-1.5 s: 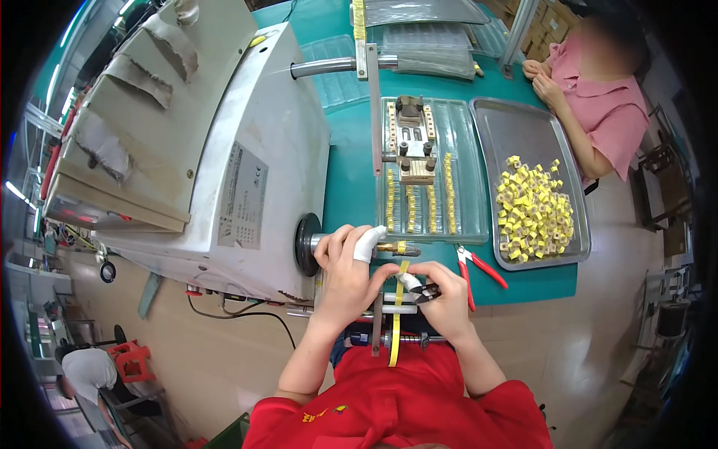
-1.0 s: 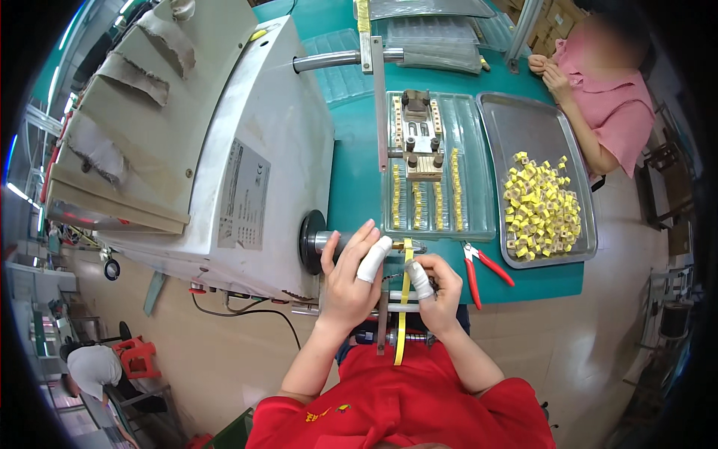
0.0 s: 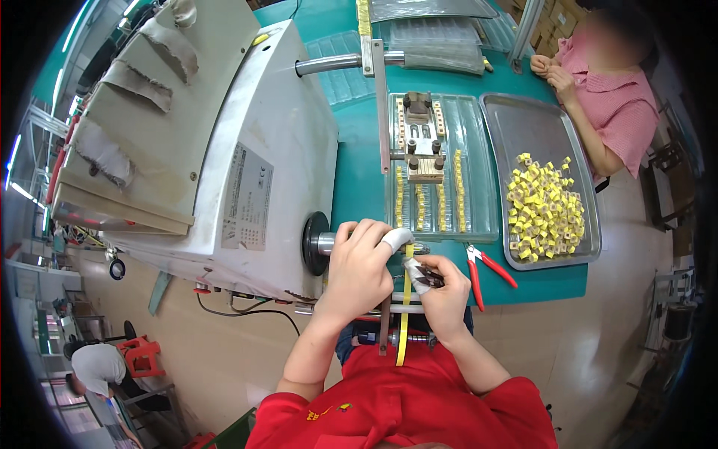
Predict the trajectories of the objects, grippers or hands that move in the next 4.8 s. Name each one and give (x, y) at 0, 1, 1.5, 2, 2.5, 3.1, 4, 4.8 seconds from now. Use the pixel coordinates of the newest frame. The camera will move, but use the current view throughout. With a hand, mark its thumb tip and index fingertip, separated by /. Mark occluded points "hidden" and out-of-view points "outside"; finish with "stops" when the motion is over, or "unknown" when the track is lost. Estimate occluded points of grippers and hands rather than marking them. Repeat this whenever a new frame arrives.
small black snips: (430, 278) (424, 284) (423, 284) (425, 284) (433, 282) (435, 252) (460, 248) (536, 223)
left hand: (378, 257)/(401, 235) (386, 259)/(397, 244) (379, 263)/(403, 243) (377, 261)/(372, 231) (383, 260)/(380, 229) (400, 262)/(388, 226) (407, 271)/(387, 226) unknown
right hand: (413, 274)/(417, 260) (413, 278)/(419, 270) (418, 285)/(419, 271) (426, 287)/(426, 278) (421, 286)/(427, 276) (437, 261)/(442, 244) (434, 252)/(443, 233) (530, 222)/(538, 200)

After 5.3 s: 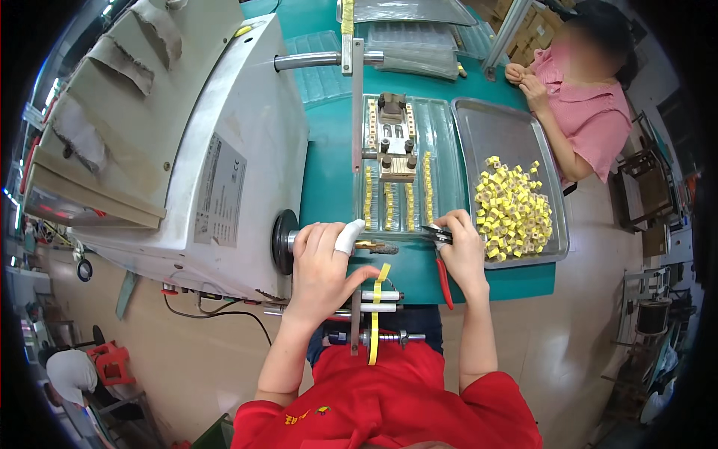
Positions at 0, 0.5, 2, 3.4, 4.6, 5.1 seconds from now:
small black snips: (439, 235) (424, 271) (405, 287) (396, 275) (392, 282) (394, 284)
small yellow-taped bobbin: hidden (419, 261) (378, 246) stops
right hand: (443, 239)/(438, 228) (434, 276)/(423, 257) (377, 283)/(379, 272) (389, 276)/(389, 262) (387, 276)/(390, 267) (395, 288)/(394, 277)

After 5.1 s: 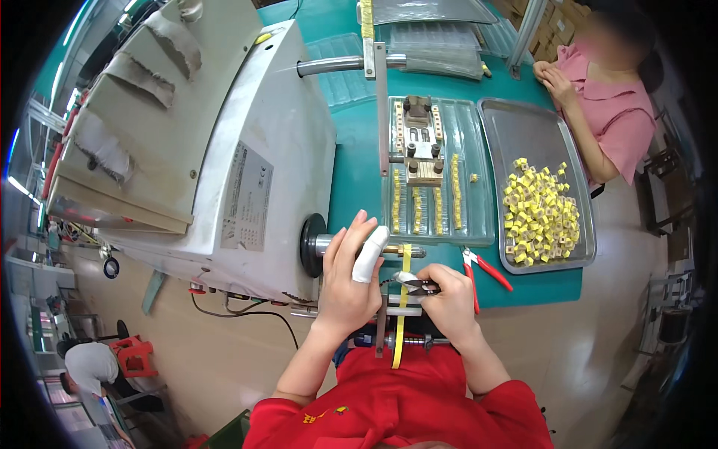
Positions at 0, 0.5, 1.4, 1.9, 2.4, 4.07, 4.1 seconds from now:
small black snips: (422, 287) (430, 288) (435, 251) (443, 261) (522, 223) (432, 293) (431, 295)
left hand: (374, 259)/(380, 229) (381, 261)/(383, 233) (400, 270)/(386, 227) (401, 275)/(386, 226) (402, 275)/(383, 227) (391, 263)/(389, 232) (389, 263)/(388, 234)
right hand: (422, 291)/(422, 281) (422, 289)/(426, 278) (435, 258)/(440, 244) (415, 252)/(421, 250) (524, 227)/(535, 203) (405, 287)/(409, 273) (405, 286)/(409, 274)

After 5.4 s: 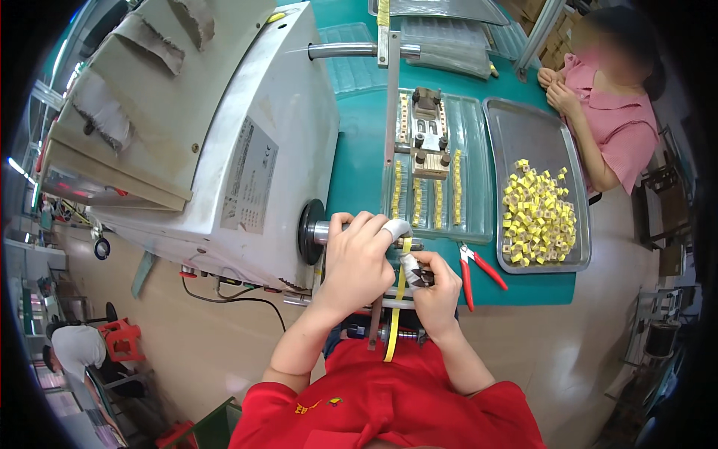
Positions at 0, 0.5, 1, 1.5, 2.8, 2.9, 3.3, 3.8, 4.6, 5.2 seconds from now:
small black snips: (423, 276) (419, 271) (418, 275) (415, 277) (416, 282) (418, 284) (435, 287) (436, 290) (440, 274) (425, 250)
left hand: (378, 249)/(400, 228) (384, 252)/(389, 230) (384, 254)/(397, 238) (377, 256)/(394, 242) (362, 251)/(364, 229) (366, 254)/(370, 230) (373, 250)/(381, 228) (375, 247)/(380, 228) (386, 241)/(381, 226) (399, 262)/(385, 222)
right hand: (414, 277)/(413, 257) (416, 267)/(417, 254) (415, 276)/(414, 259) (411, 275)/(413, 259) (419, 286)/(417, 276) (418, 286)/(417, 275) (405, 274)/(409, 273) (405, 273)/(409, 281) (431, 274)/(431, 250) (430, 260)/(434, 241)

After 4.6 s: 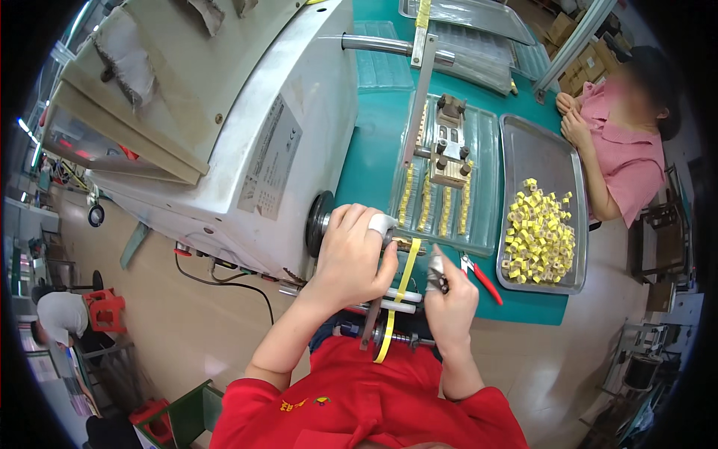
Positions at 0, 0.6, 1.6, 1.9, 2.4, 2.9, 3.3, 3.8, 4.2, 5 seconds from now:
small black snips: (439, 281) (427, 256) (458, 258) (533, 250) (459, 242) (462, 252) (448, 262) (438, 258) (425, 287) (427, 284)
small yellow-taped bobbin: (415, 244) (415, 244) (440, 244) hidden hidden hidden hidden hidden hidden hidden
small yellow-taped bobbin: hidden hidden hidden hidden hidden (451, 240) (422, 244) (410, 242) stops
left hand: (391, 243)/(388, 227) (400, 265)/(392, 223) (399, 273)/(392, 224) (399, 272)/(390, 224) (399, 272)/(394, 223) (401, 275)/(395, 226) (399, 275)/(397, 230) (396, 268)/(397, 227) (393, 257)/(398, 224) (383, 258)/(406, 238)
right hand: (430, 280)/(433, 256) (430, 266)/(437, 248) (430, 246)/(434, 245) (526, 248)/(543, 235) (470, 245)/(466, 232) (455, 255)/(460, 233) (420, 258)/(424, 238) (414, 254)/(417, 237) (404, 283)/(406, 270) (403, 271)/(407, 262)

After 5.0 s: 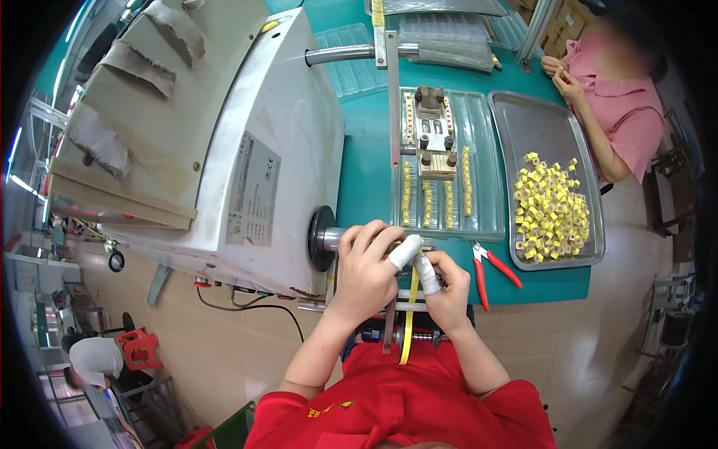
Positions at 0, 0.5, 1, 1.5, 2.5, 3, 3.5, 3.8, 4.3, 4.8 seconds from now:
small black snips: (441, 280) (432, 273) (429, 275) (427, 276) (443, 269) (436, 248) (462, 252) (441, 257) (534, 254) (469, 226)
left hand: (392, 261)/(410, 238) (389, 247)/(407, 229) (392, 264)/(413, 238) (389, 258)/(411, 242) (394, 257)/(392, 224) (406, 261)/(397, 221) (409, 268)/(396, 221) (408, 271)/(394, 222) stops
right hand: (415, 271)/(417, 261) (436, 280)/(429, 259) (429, 278)/(425, 259) (427, 278)/(424, 260) (433, 278)/(439, 265) (439, 260)/(443, 243) (431, 255)/(445, 237) (413, 249)/(417, 243) (527, 254)/(549, 231) (482, 233)/(475, 213)

